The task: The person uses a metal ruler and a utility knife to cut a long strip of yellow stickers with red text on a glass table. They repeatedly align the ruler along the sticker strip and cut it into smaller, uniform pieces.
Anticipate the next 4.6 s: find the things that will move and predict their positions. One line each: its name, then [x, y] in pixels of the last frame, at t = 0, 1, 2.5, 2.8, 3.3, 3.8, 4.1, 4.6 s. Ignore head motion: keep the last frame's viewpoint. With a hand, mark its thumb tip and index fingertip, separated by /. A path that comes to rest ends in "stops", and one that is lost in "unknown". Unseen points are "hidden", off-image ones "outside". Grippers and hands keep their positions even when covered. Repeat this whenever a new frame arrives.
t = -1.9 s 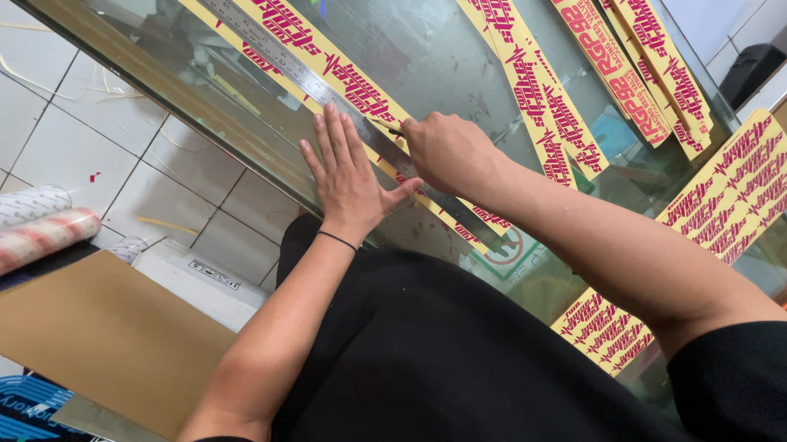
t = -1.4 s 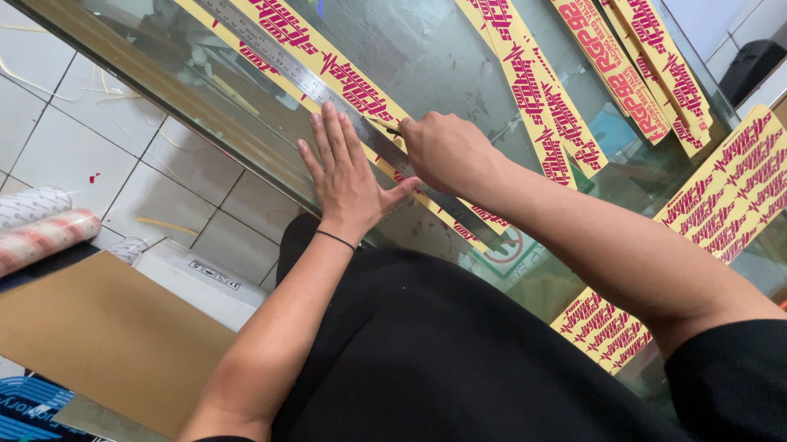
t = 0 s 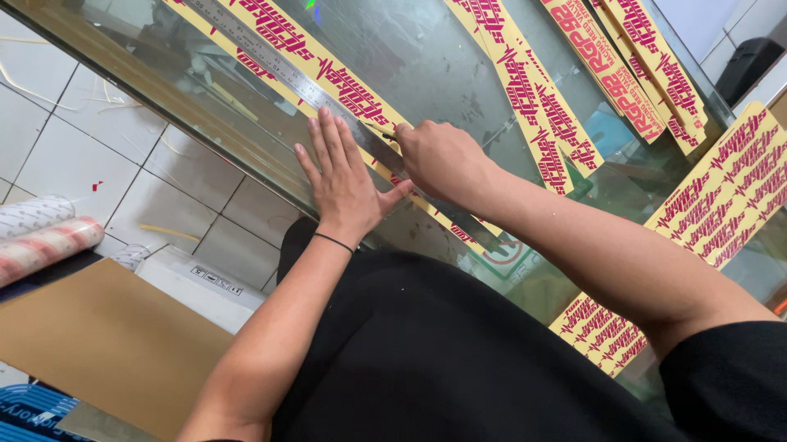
metal ruler: [320, 102] [330, 107] [261, 100] [264, 98] [305, 127] stops
utility knife: [390, 135] [506, 241] [538, 197] [486, 217] [462, 214] [483, 180] [460, 200] [447, 213]
yellow sticker strip with red text: [344, 87] [344, 87] [340, 61] [354, 67] [354, 67] [357, 58] [348, 67] [357, 82]
yellow sticker strip with red text: [304, 107] [304, 107] [304, 107] [323, 103] [331, 111] [353, 65] [343, 75] [353, 88]
left hand: [420, 188]/[339, 121] [418, 185]/[341, 117] [356, 180]/[322, 136] [359, 159]/[341, 115] [315, 128]/[325, 82] [326, 86]/[343, 42] [318, 97]/[322, 66] [327, 88]/[328, 74]
right hand: [407, 153]/[413, 145] [523, 263]/[512, 247] [515, 197]/[526, 185] [462, 229]/[486, 208] [453, 235]/[471, 225] [471, 208]/[498, 170] [452, 221]/[469, 207] [448, 229]/[460, 215]

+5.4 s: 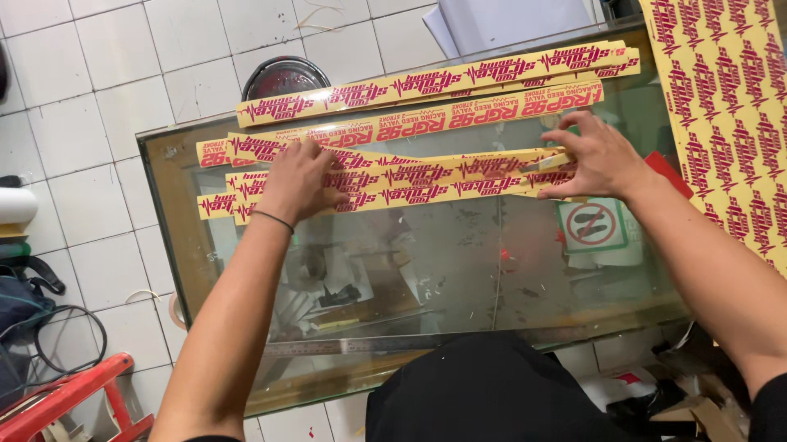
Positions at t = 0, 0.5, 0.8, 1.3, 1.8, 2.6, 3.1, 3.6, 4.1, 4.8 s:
utility knife: [553, 161] [604, 168] [547, 164] [512, 182] [498, 185] [513, 166] [548, 72] [657, 132] [728, 189] [696, 192]
yellow sticker strip with red text: [400, 178] [402, 177] [405, 176] [405, 184] [392, 196] [393, 175] [431, 85] [450, 78] stops
yellow sticker strip with red text: [400, 185] [402, 183] [404, 183] [404, 186] [392, 196] [393, 175] [432, 85] hidden hidden hidden
yellow sticker strip with red text: [403, 168] [402, 179] [404, 179] [403, 185] [392, 195] [393, 174] [429, 89] hidden hidden hidden
yellow sticker strip with red text: [387, 196] [390, 189] [395, 193] [394, 191] [390, 197] [393, 175] [433, 83] hidden hidden hidden
yellow sticker strip with red text: [400, 176] [402, 179] [405, 181] [405, 185] [393, 197] [393, 175] [434, 80] hidden hidden hidden
wide yellow sticker sheet with red text: [732, 129] [732, 129] [732, 129] [732, 129] [732, 129] [732, 129] [732, 129] [732, 129] [746, 152] [723, 156]
red squeegee with black edge: [664, 172] [664, 172] [664, 172] [664, 172] [664, 172] [664, 172] [664, 172] [664, 172] [670, 178] [640, 163]
left hand: [351, 203]/[330, 164] [375, 192]/[368, 177] [390, 209]/[388, 166] [389, 202]/[375, 162] [388, 208]/[377, 182] [363, 194]/[355, 164] [382, 114]/[370, 81] [496, 138]/[501, 108] [638, 241]/[654, 198] [646, 208]/[661, 179]
right hand: [543, 198]/[543, 139] [590, 183]/[603, 157] [545, 168]/[534, 159] [509, 196]/[508, 153] [511, 192]/[501, 165] [511, 171]/[516, 149] [555, 84]/[547, 53] [657, 120]/[666, 110] [706, 188]/[752, 157] [699, 176]/[716, 164]

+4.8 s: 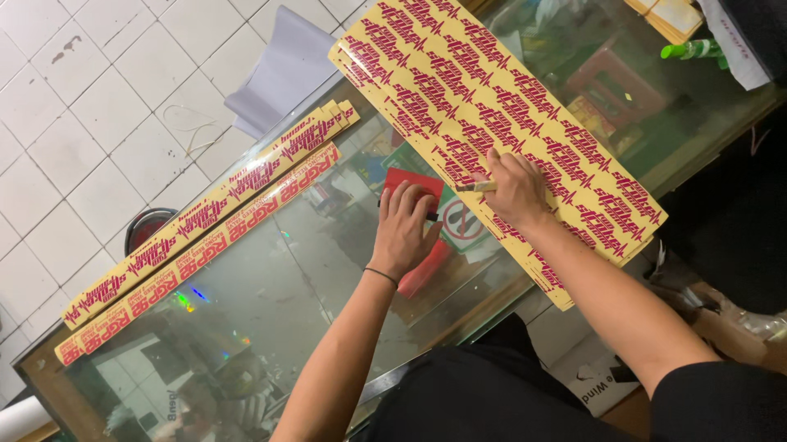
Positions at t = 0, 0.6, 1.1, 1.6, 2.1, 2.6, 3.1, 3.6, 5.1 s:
metal ruler: [387, 381] [387, 381] [387, 381] [338, 370] [345, 375] [295, 359] [288, 311] [249, 346] [296, 304]
utility knife: [482, 187] [405, 339] [355, 401] [365, 389] [367, 385] [333, 378] [327, 341] [270, 385] [321, 347]
wide yellow sticker sheet with red text: [498, 138] [358, 250] [242, 377] [251, 370] [251, 370] [251, 370] [253, 407] outside [227, 437]
left hand: [440, 226]/[432, 199] [262, 269]/[251, 260] outside outside outside outside outside outside outside
right hand: [471, 176]/[490, 152] [389, 318]/[384, 297] [364, 396]/[346, 387] [378, 399]/[367, 384] [383, 398]/[369, 378] [341, 385]/[322, 377] [333, 349]/[316, 337] [280, 393]/[258, 386] [327, 352]/[311, 343]

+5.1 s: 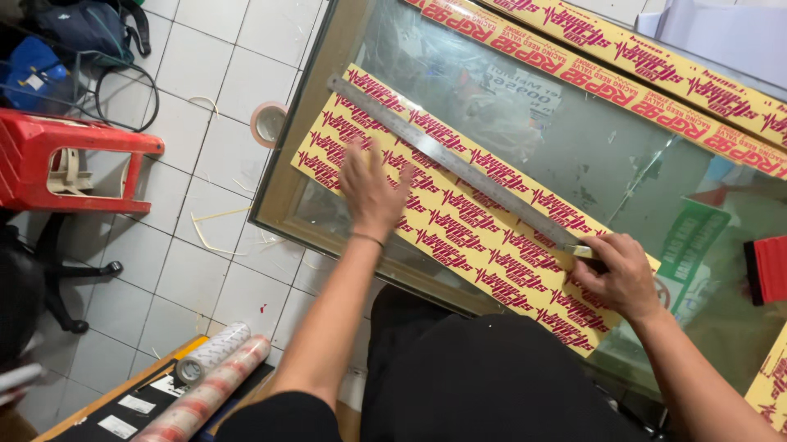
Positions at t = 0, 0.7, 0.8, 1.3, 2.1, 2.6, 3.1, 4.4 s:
utility knife: [583, 252] [603, 266] [609, 260] [620, 264] stops
left hand: [411, 164]/[376, 136] [367, 142]/[329, 114] [371, 140]/[330, 114] [375, 139]/[332, 110] [366, 134]/[332, 108] [366, 135]/[330, 109] [364, 134]/[327, 106] [362, 135]/[319, 112]
right hand: [577, 259]/[581, 240] [602, 269]/[611, 247] [607, 266]/[616, 242] [621, 270]/[633, 247] [622, 269]/[637, 248] [623, 269]/[637, 248] [620, 269]/[634, 247] [623, 274]/[628, 251]

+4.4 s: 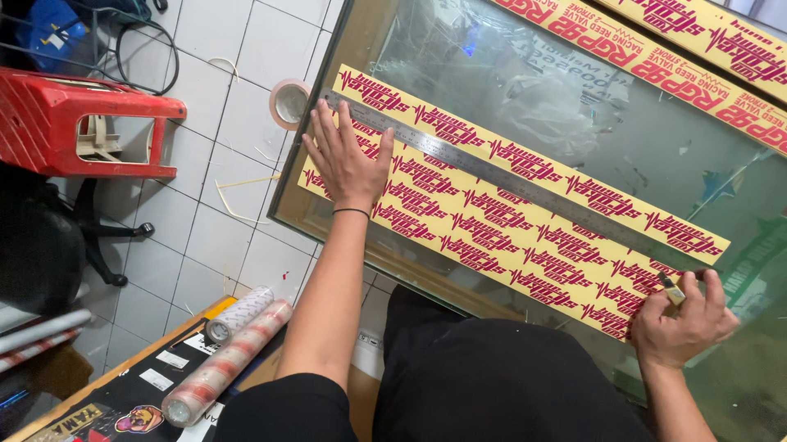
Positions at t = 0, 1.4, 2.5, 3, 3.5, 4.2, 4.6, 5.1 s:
metal ruler: [504, 180] [503, 179] [482, 170] [457, 165] [452, 159] [461, 160] [480, 172] [489, 175]
utility knife: [671, 290] [672, 293] [662, 256] [367, 96] [357, 101] [434, 138] [444, 140] [438, 131]
left hand: [389, 131]/[341, 102] [409, 135]/[335, 100] [417, 143]/[335, 101] [419, 153]/[341, 102] [412, 139]/[338, 99] [420, 136]/[338, 96] [444, 151]/[387, 128] [505, 180]/[418, 141]
right hand: [673, 301]/[683, 277] [673, 300]/[680, 277] [678, 246]/[688, 218] [377, 112]/[365, 92] [380, 107]/[372, 103] [448, 153]/[456, 152] [449, 158]/[460, 146] [467, 134]/[476, 140]

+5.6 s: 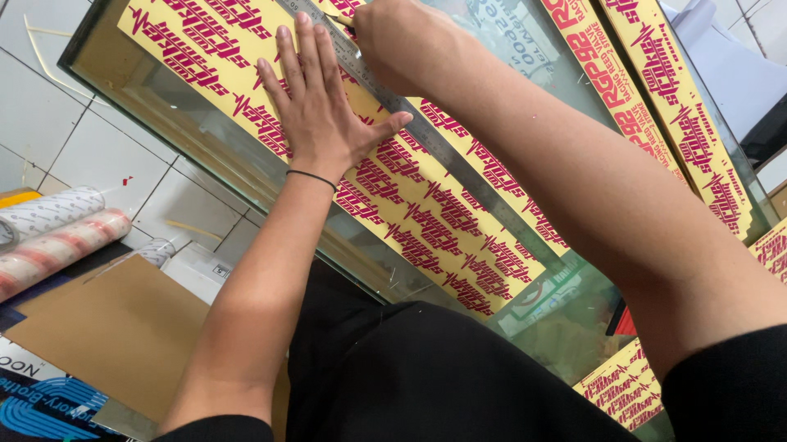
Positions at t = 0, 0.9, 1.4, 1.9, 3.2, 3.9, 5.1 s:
metal ruler: [400, 110] [391, 110] [407, 121] [418, 134] [453, 164] [449, 161] [454, 166]
utility knife: [346, 23] [361, 45] [457, 151] [466, 155] [456, 142] [463, 158] [572, 270]
left hand: [414, 115]/[317, 26] [407, 114]/[315, 26] [415, 117]/[317, 27] [459, 173]/[406, 123] [511, 216]/[432, 141] [501, 210]/[431, 142] [511, 217]/[433, 138]
right hand: [387, 53]/[389, 59] [389, 80]/[378, 61] [472, 173]/[471, 165] [498, 176]/[489, 170] [485, 160]/[486, 166] [481, 181]/[472, 160] [595, 295]/[580, 271]

